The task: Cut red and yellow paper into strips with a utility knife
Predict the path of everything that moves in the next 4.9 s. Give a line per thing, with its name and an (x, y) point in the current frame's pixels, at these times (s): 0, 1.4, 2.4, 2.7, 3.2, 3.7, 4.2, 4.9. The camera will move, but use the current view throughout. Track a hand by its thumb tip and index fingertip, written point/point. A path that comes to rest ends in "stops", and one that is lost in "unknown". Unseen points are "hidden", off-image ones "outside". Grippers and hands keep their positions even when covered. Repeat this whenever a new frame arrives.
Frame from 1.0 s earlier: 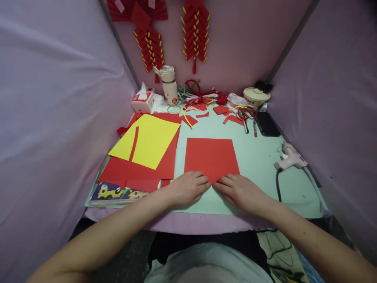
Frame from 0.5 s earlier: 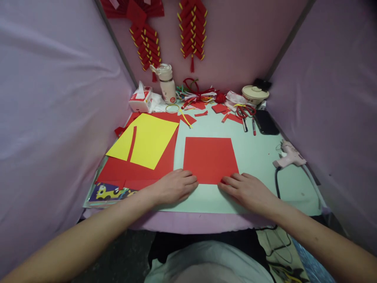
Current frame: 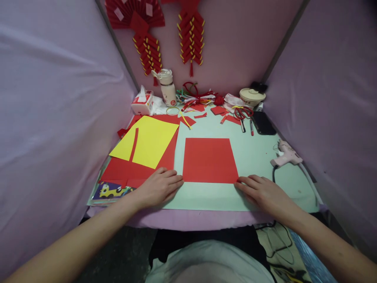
large red paper sheet: (209, 160) (209, 160) (209, 160) (209, 160) (209, 160) (209, 160) (213, 158) (219, 159)
slim utility knife: (242, 123) (241, 125) (264, 208) (267, 205) (265, 209) (254, 205) (246, 204) (257, 201)
left hand: (178, 189)/(185, 184) (216, 211)/(216, 173) (221, 221)/(222, 184) (227, 204)/(228, 184) unknown
right hand: (246, 191)/(235, 185) (238, 125)/(240, 130) (278, 216)/(263, 202) (282, 211)/(265, 198) (281, 216)/(263, 202) (274, 219)/(253, 201) (267, 218)/(247, 200) (274, 209)/(255, 195)

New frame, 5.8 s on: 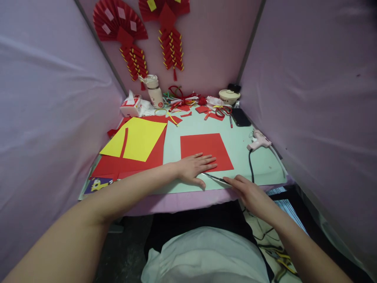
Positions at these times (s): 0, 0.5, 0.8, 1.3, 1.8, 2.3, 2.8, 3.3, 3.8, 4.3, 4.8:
large red paper sheet: (206, 150) (208, 148) (208, 148) (208, 149) (208, 149) (208, 149) (208, 148) (209, 149) (205, 120) (135, 129) (131, 136)
wide red paper strip: hidden hidden hidden hidden hidden hidden hidden hidden (170, 149) (146, 165) (191, 148)
slim utility knife: (218, 179) (224, 172) (221, 172) (215, 174) (209, 175) (235, 153) (220, 123) (218, 127) stops
right hand: (238, 188)/(221, 177) (238, 177)/(226, 171) (236, 177)/(224, 172) (231, 181)/(217, 174) (224, 182)/(209, 176) (249, 163)/(240, 154) (223, 125)/(224, 122) (220, 138)/(223, 137) (221, 116)/(223, 116) (155, 116)/(157, 122) (190, 126)/(194, 126)

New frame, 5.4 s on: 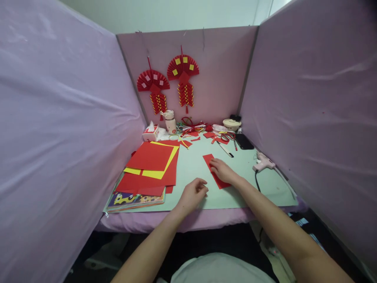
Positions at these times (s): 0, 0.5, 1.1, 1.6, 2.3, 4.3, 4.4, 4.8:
wide red paper strip: (216, 171) (209, 165) (211, 161) stops
small red paper square: (209, 135) (209, 135) (209, 135) (207, 134) (212, 131) (191, 162) (192, 162) (196, 161)
left hand: (207, 188)/(207, 184) (203, 169)/(207, 168) (214, 174)/(209, 165) (215, 173)/(210, 166) (216, 174)/(212, 167) (188, 157)/(188, 160) (189, 158)/(188, 160) (191, 158)/(192, 160)
right hand: (212, 167)/(209, 162) (207, 165)/(205, 162) (209, 136)/(212, 133) (204, 136)/(209, 134) (213, 126)/(208, 131) unknown

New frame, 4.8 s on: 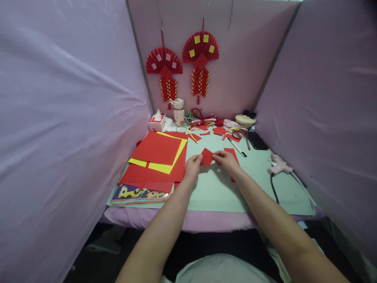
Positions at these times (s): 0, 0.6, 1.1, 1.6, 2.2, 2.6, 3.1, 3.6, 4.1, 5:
small red paper square: (207, 157) (206, 164) (207, 169) (206, 169) (211, 173) stops
thin roll of tape: (181, 130) (181, 130) (181, 130) (181, 130) (181, 126) (184, 127) (207, 155) (209, 160) (207, 160) (207, 163)
left hand: (204, 155)/(204, 157) (203, 167)/(201, 157) (204, 161)/(202, 156) (184, 130)/(182, 128) (183, 124)/(182, 124) (184, 127)/(185, 129) (205, 159)/(202, 161) (206, 163)/(204, 162) (206, 165)/(204, 165) (201, 163)/(203, 162)
right hand: (211, 156)/(211, 159) (226, 168)/(224, 160) (208, 163)/(204, 160) (208, 164)/(202, 165) (209, 166)/(203, 166) (211, 170)/(205, 169) (218, 161)/(220, 150) (219, 158)/(216, 158) (219, 166)/(216, 163) (219, 168)/(216, 168)

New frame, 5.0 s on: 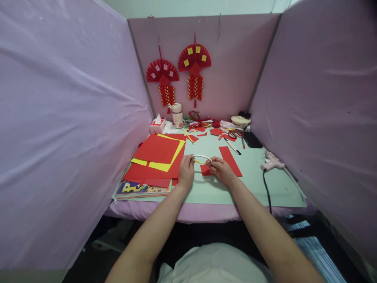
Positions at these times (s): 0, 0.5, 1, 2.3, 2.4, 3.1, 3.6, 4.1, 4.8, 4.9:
left hand: (195, 160)/(196, 158) (199, 162)/(202, 158) (201, 162)/(202, 168) (199, 164)/(199, 158) (200, 164)/(199, 157) (210, 160)/(206, 160) (204, 160)/(203, 161) (205, 162)/(205, 162) (207, 163)/(204, 160) (208, 164)/(206, 162)
right hand: (211, 163)/(208, 163) (213, 157)/(212, 153) (210, 161)/(209, 160) (212, 160)/(213, 159) (211, 160)/(213, 159) (213, 159)/(214, 161) (215, 156)/(213, 157) (209, 161)/(208, 161) (212, 158)/(210, 163) (211, 158)/(209, 162)

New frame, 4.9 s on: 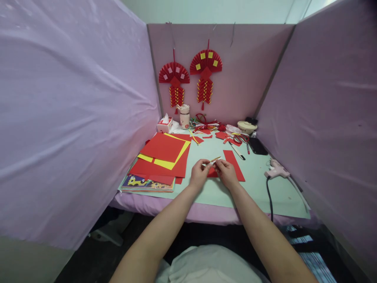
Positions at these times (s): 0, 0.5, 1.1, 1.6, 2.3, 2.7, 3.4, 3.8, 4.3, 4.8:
thin roll of tape: (212, 161) (207, 162) (204, 158) (204, 161) (203, 161) (203, 161) (203, 161) (203, 161) (201, 156) (197, 162)
left hand: (212, 165)/(210, 163) (204, 160)/(200, 156) (209, 164)/(211, 167) (209, 166)/(212, 166) (208, 166)/(212, 167) (209, 167)/(212, 167) (209, 167)/(212, 169) (209, 167)/(212, 168) (210, 161)/(208, 163) (210, 162)/(207, 166)

